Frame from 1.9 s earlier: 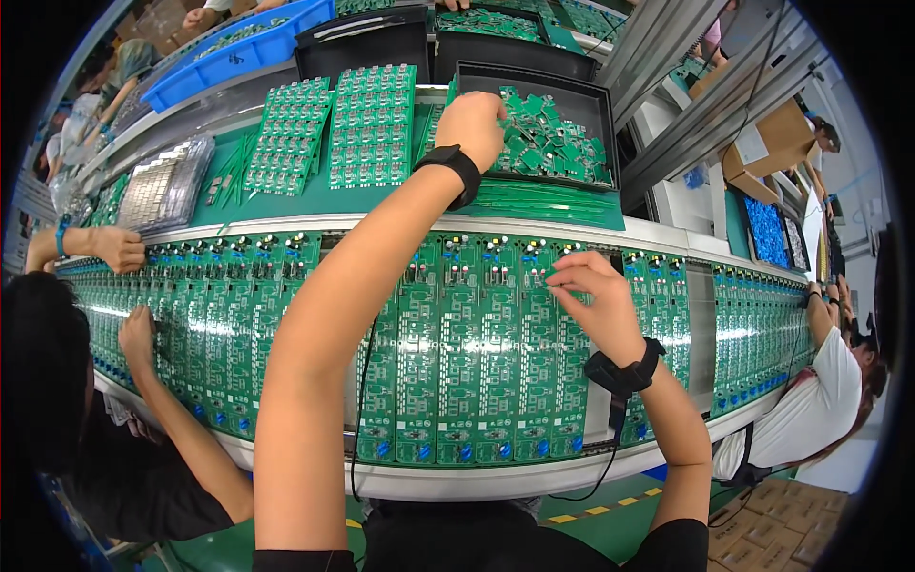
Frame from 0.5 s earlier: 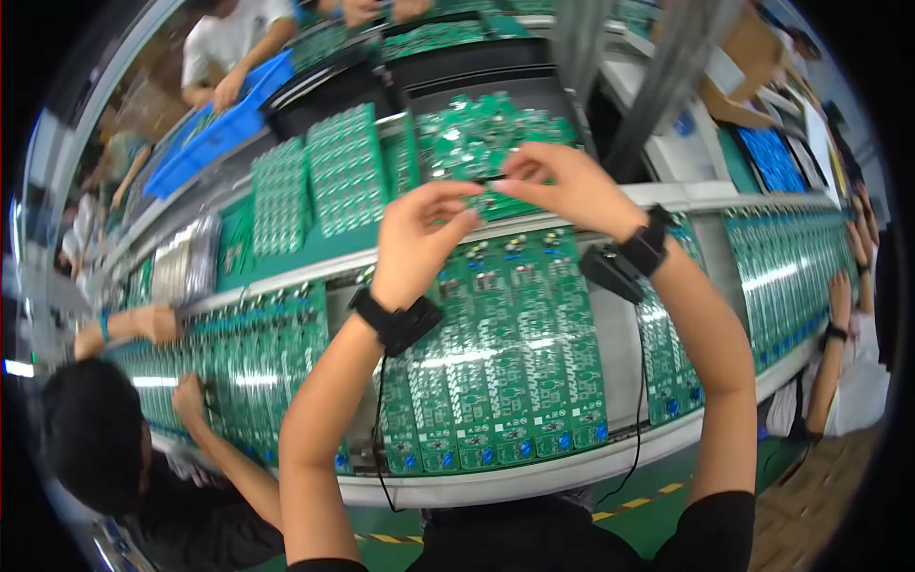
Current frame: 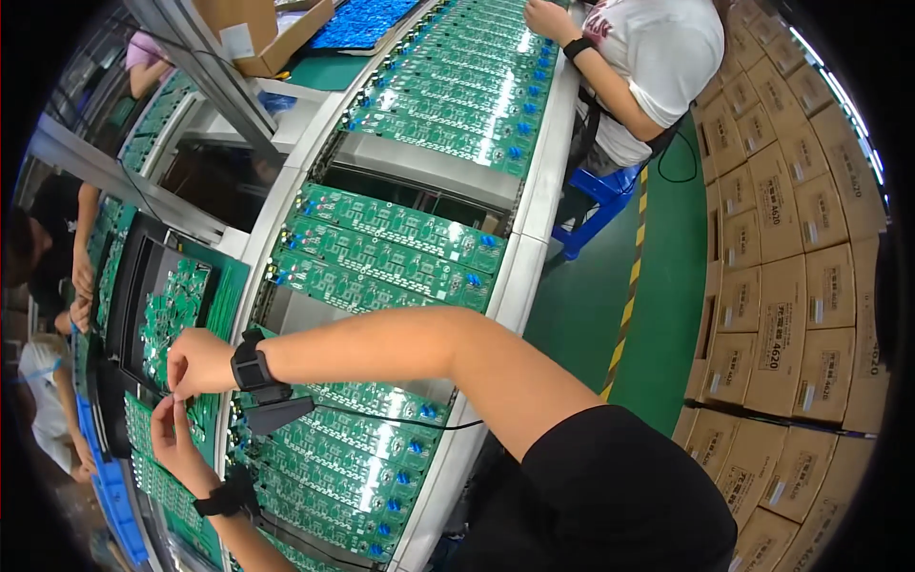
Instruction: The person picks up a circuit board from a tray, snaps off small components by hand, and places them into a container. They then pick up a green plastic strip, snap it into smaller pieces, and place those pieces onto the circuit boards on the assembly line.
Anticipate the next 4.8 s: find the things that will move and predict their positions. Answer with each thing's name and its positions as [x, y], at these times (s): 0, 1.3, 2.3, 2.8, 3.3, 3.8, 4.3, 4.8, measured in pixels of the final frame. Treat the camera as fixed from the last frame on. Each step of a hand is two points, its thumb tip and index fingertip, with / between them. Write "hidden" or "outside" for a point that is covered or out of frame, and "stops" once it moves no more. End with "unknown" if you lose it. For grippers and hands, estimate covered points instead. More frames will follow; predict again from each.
small green circuit board: [174, 396] [251, 401] hidden hidden hidden hidden hidden hidden
small green circuit board: hidden [163, 369] [175, 388] [192, 394] [196, 389] [228, 396] [274, 464] [300, 484]
small green circuit board: hidden hidden hidden hidden [159, 320] [253, 387] [274, 435] [300, 458]
left hand: [174, 407]/[170, 401] [164, 369]/[160, 365] [174, 392]/[164, 382] [196, 402]/[188, 388] [204, 399]/[191, 384] [231, 412]/[223, 406] [282, 477]/[274, 478] [307, 496]/[296, 499]
right hand: [180, 400]/[180, 393] [269, 393]/[241, 402] [185, 327]/[174, 308] [178, 331]/[175, 319] [160, 322]/[165, 315] [230, 386]/[235, 391] [285, 462]/[264, 455] [320, 485]/[292, 477]

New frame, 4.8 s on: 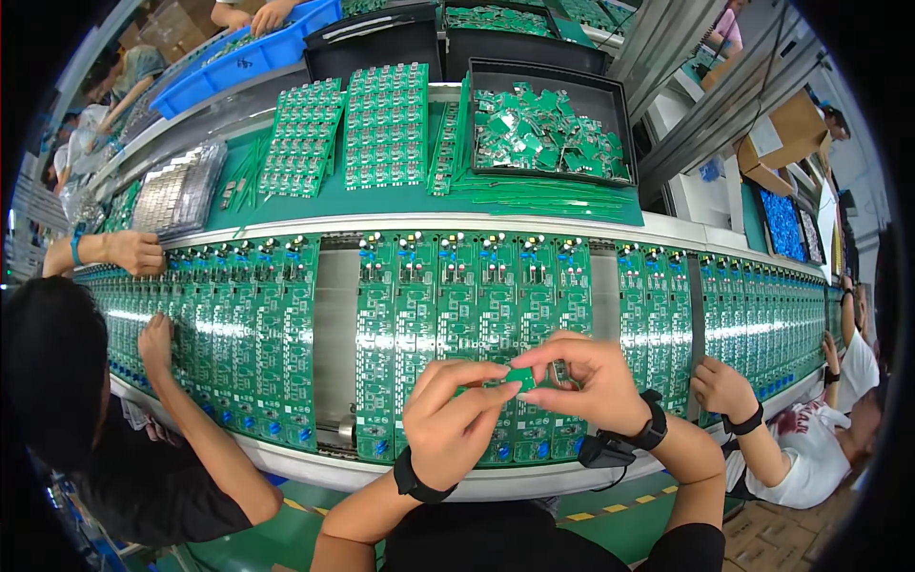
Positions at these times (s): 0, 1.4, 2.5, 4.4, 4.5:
small green circuit board: [520, 379] [566, 274] hidden hidden hidden
small green circuit board: [560, 373] hidden [520, 376] [569, 275] [570, 275]
right hand: [529, 401]/[519, 364] [570, 288]/[566, 268] [537, 387]/[528, 351] [579, 286]/[574, 267] [579, 285]/[575, 266]

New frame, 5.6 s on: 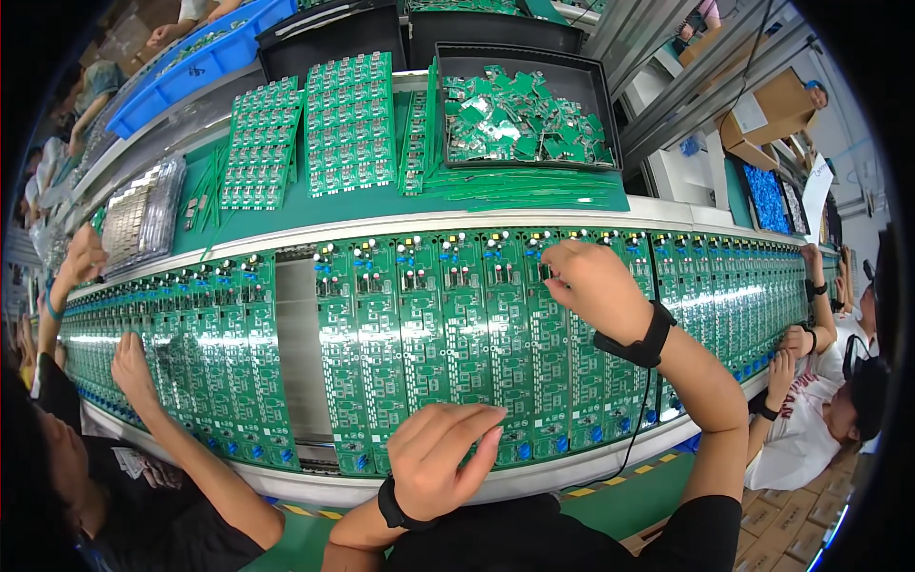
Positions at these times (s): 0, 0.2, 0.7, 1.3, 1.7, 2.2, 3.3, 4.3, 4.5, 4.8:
empty black plastic tray: [495, 31] [495, 31] [495, 31] [479, 38] [491, 8] outside hidden [694, 129] [665, 137] [644, 147]
right hand: [557, 284]/[549, 261] [558, 283]/[552, 254] [548, 24]/[549, 3] [502, 35]/[498, 19] outside outside unknown

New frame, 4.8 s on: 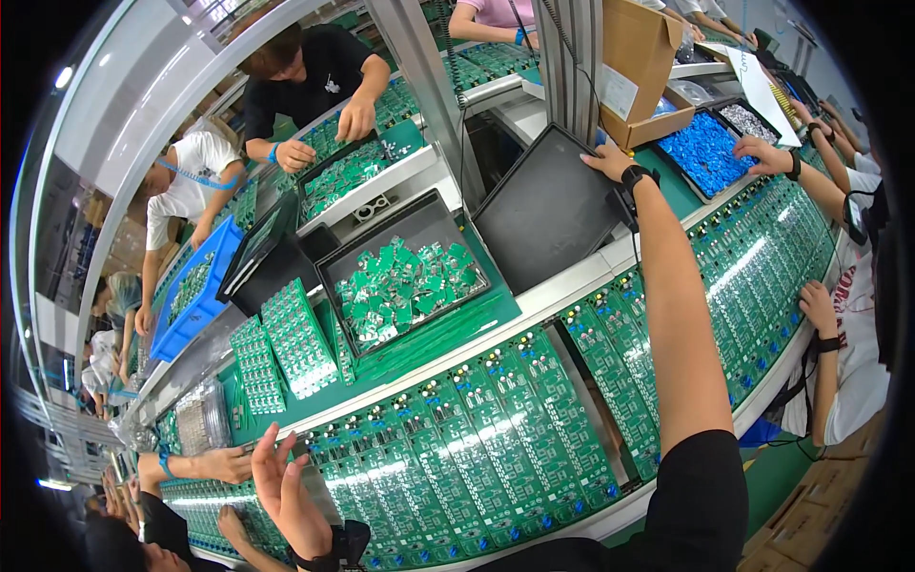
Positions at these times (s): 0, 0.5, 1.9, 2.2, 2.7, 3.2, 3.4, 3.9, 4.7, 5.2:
empty black plastic tray: [548, 210] [553, 242] [511, 255] stops
bundle of thin green strips: [432, 340] [432, 340] [432, 340] [417, 351] [415, 349] [408, 352] [411, 353] [411, 354] [402, 356] [422, 350]
left hand: [292, 466]/[268, 435] [304, 458]/[287, 432] [325, 408]/[326, 391] [379, 377]/[379, 367] [382, 366]/[384, 363] [381, 373]/[374, 368] [391, 375]/[380, 368] [393, 379]/[384, 373] [376, 384]/[368, 376] [358, 392]/[350, 386]
right hand: [579, 154]/[595, 160] [604, 196]/[606, 190] [519, 209]/[531, 199] [458, 352]/[442, 338] [449, 360]/[417, 332] [442, 359]/[425, 335] [441, 360]/[418, 333] [442, 359]/[416, 330] [444, 355]/[430, 340] [456, 345]/[449, 342]

